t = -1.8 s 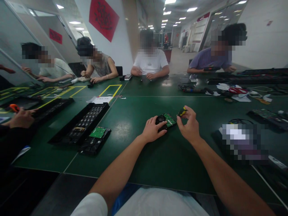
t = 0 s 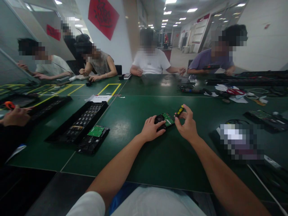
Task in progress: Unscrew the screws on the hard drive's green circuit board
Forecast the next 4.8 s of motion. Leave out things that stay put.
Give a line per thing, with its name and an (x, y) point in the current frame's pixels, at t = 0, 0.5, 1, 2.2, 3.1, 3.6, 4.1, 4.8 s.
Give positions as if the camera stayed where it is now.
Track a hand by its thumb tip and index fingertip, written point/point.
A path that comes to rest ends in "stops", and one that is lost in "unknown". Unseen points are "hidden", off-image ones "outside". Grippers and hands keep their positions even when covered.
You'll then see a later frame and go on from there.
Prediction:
yellow and black screwdriver: (179, 112) (179, 112) (172, 108) (166, 103) stops
left hand: (164, 131)/(165, 121) (164, 130)/(165, 121) (162, 128)/(163, 119) (156, 125)/(156, 115) stops
right hand: (175, 118)/(183, 104) (176, 117)/(183, 105) (172, 108)/(171, 105) (163, 100)/(164, 101) (165, 105)/(164, 105) (166, 106)/(163, 105) (164, 106)/(164, 105) (163, 104)/(164, 103)

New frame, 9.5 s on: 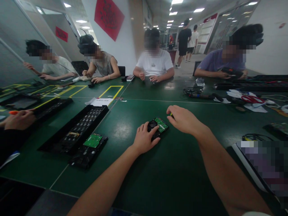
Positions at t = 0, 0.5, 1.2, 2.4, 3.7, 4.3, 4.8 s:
yellow and black screwdriver: (171, 115) (171, 116) (172, 116) (175, 119) stops
left hand: (159, 138)/(159, 126) (158, 138)/(159, 126) (158, 138)/(159, 126) (165, 142)/(166, 130) (162, 140)/(163, 128) stops
right hand: (170, 116)/(168, 114) (170, 118)/(168, 115) (170, 118)/(169, 113) (174, 113)/(170, 115) (174, 110)/(176, 113) (172, 110)/(167, 112) (173, 110)/(173, 114)

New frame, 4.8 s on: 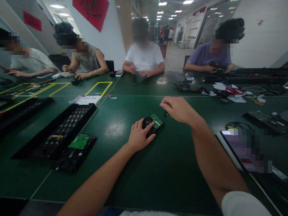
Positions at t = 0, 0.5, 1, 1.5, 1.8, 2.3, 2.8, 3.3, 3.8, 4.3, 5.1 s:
right hand: (162, 104)/(163, 108) (160, 107)/(154, 110) (162, 105)/(161, 107) (163, 105)/(156, 108) (161, 106)/(158, 107) (159, 107)/(160, 111) (160, 107)/(162, 108) (161, 105)/(156, 108) (162, 106)/(162, 107) (162, 106)/(157, 107) (159, 108)/(157, 110)

